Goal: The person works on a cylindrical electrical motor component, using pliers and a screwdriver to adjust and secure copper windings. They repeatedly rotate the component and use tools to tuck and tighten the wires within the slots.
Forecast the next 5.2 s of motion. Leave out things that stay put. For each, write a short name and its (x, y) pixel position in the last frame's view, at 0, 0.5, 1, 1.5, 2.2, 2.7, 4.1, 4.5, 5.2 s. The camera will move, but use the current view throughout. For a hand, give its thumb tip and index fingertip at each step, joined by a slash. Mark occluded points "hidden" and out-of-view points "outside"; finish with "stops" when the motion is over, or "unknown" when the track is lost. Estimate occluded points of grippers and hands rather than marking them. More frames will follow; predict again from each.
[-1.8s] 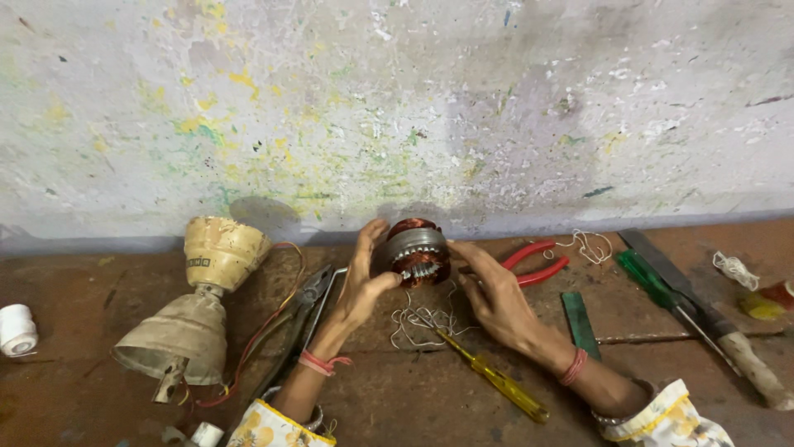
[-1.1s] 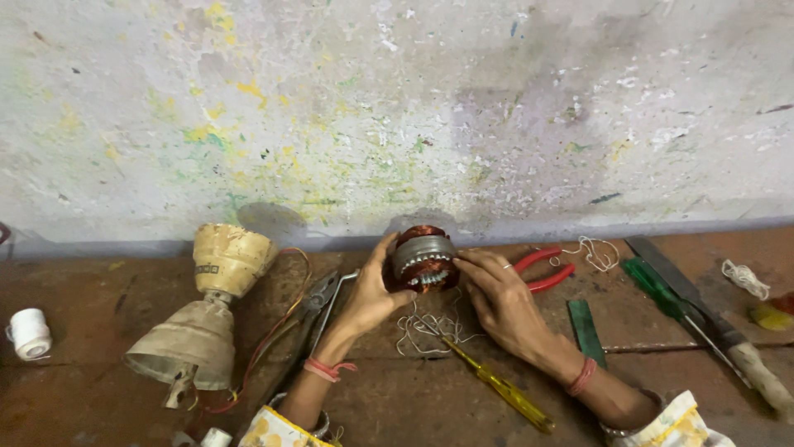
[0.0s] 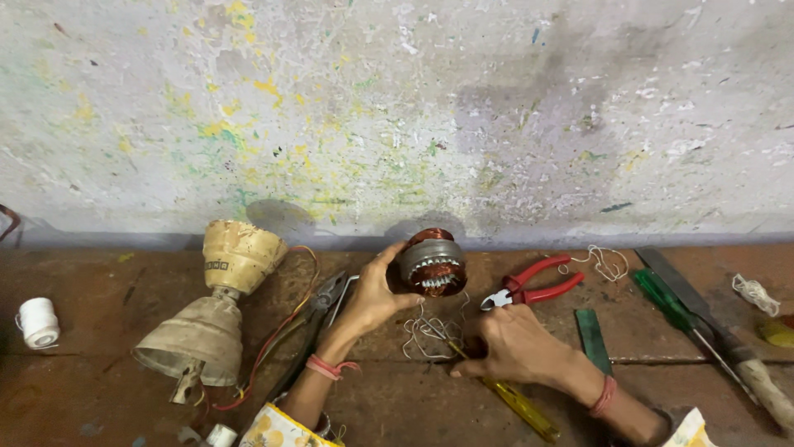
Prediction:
yellow screwdriver: (506, 395) (528, 369) (499, 369) (501, 371) (496, 376) (488, 378) (508, 312) (517, 341) (471, 342)
right hand: (462, 374)/(481, 349) (482, 349)/(462, 329) (463, 334)/(453, 314) (470, 337)/(460, 318) (460, 331)/(452, 316) (461, 335)/(453, 317) (470, 287)/(476, 281) (476, 311)/(478, 309) (462, 300)/(470, 296)

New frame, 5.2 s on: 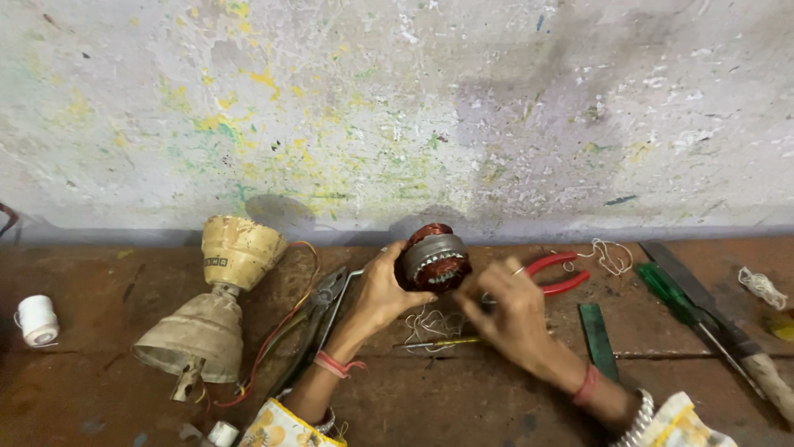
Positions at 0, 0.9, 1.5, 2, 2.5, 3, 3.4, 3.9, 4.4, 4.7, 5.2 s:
yellow screwdriver: (475, 339) (475, 339) (475, 339) (475, 339) (475, 339) (475, 339) (475, 339) (475, 339) (475, 339) (475, 339) (497, 336)
small white insulation strip: hidden hidden hidden hidden hidden hidden hidden (468, 342) (534, 321) hidden hidden
right hand: (463, 295)/(471, 291) (439, 283)/(454, 223) (442, 275)/(456, 223) (469, 271)/(482, 229) (449, 284)/(449, 275) (448, 285)/(453, 288) (446, 282)/(451, 281) (487, 336)/(479, 331) (538, 320)/(525, 306) (517, 334)/(506, 313) (512, 348)/(499, 323)

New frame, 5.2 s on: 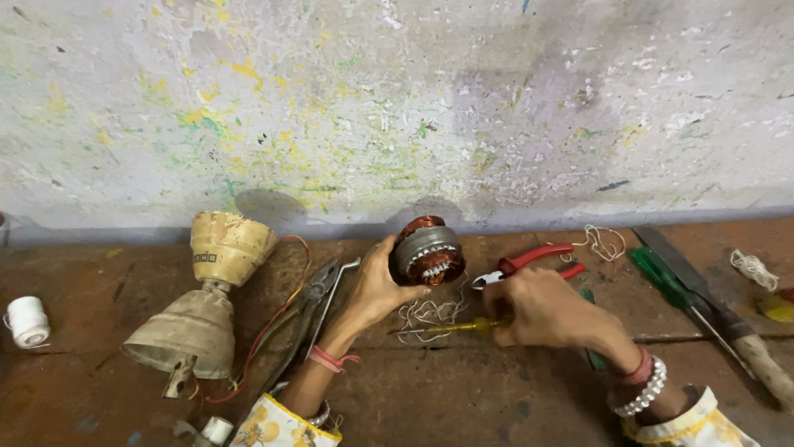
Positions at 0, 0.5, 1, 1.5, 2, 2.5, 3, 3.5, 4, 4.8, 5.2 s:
yellow screwdriver: (479, 324) (502, 310) (467, 352) (499, 357) (527, 357) (526, 352) (497, 353) stops
left hand: (427, 292)/(395, 235) (423, 284)/(399, 245) (419, 284)/(395, 236) (420, 285)/(389, 223) (434, 300)/(386, 210) (432, 310)/(385, 212) (419, 286)/(396, 218) (418, 284)/(396, 231) stops
right hand: (504, 337)/(491, 312) (521, 322)/(497, 298) (479, 374)/(491, 343) (477, 353)/(459, 332) (477, 336)/(443, 300) (477, 336)/(449, 305) (468, 321)/(447, 285) (457, 320)/(445, 293) (461, 320)/(450, 299) (467, 321)/(448, 292) (465, 322)/(445, 289)

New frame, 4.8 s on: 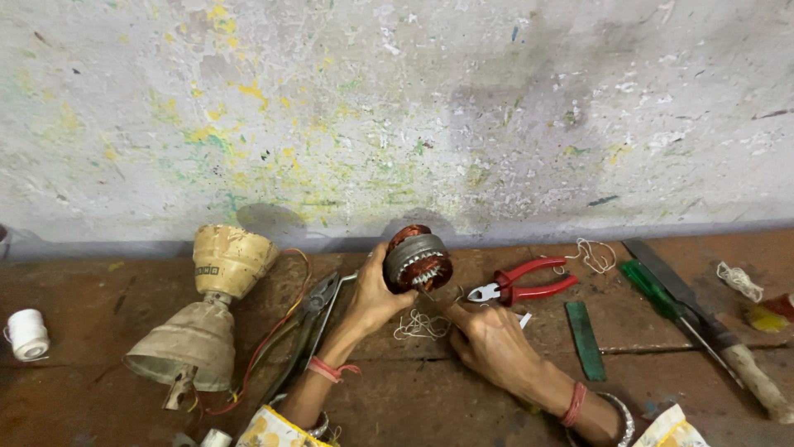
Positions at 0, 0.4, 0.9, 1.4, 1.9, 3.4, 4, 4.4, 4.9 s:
yellow screwdriver: (490, 365) (489, 366) (492, 365) (496, 357) (492, 357) (468, 389) stops
right hand: (463, 331)/(444, 302) (461, 332)/(441, 299) (467, 330)/(442, 297) (459, 323)/(443, 300) (455, 322)/(442, 297) (442, 314)/(433, 283) (422, 304)/(428, 287) (427, 306)/(428, 282) (437, 286)/(434, 282)

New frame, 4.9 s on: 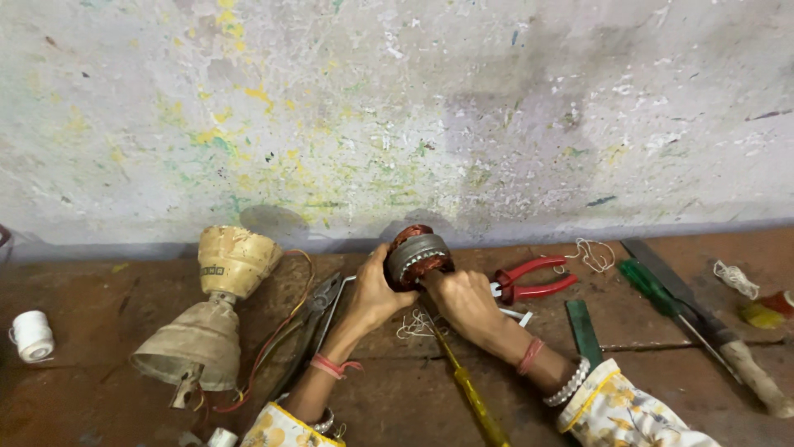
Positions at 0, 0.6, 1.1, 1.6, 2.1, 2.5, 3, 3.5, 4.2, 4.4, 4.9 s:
small white insulation strip: hidden hidden hidden hidden hidden (479, 287) (510, 308) stops
right hand: (438, 289)/(434, 284) (426, 293)/(434, 283) (428, 290)/(435, 283) (426, 289)/(434, 278) (433, 283)/(439, 283) (495, 282)/(489, 279) (506, 272)/(500, 271) (438, 315)/(429, 280) (454, 336)/(430, 306) (442, 320)/(433, 303) (446, 342)/(453, 332)

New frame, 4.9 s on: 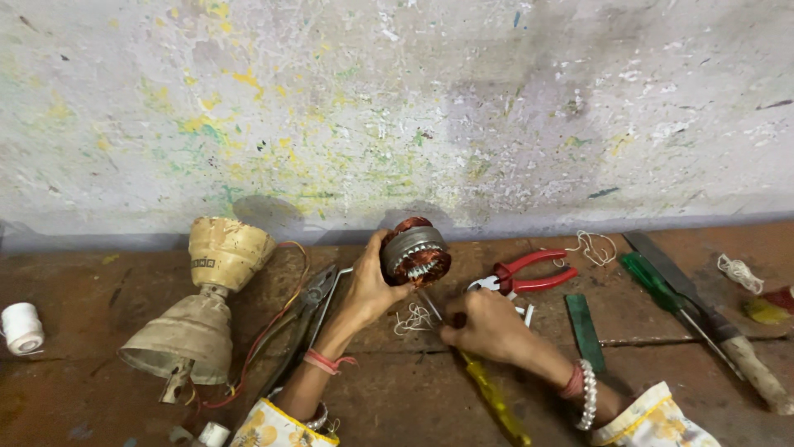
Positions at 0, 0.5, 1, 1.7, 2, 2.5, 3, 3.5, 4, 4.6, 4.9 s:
yellow screwdriver: (478, 372) (482, 358) (480, 359) (479, 358) (478, 358) (480, 358) (477, 355) (476, 356) (478, 360) (472, 367) (472, 367)
right hand: (442, 332)/(449, 322) (439, 311)/(435, 300) (441, 315)/(432, 289) (437, 312)/(429, 287) (434, 308)/(425, 284) (439, 306)/(430, 287) (433, 304)/(427, 292) (431, 298)/(446, 298) (429, 310)/(446, 309) (437, 282)/(433, 266) (433, 277)/(428, 262)

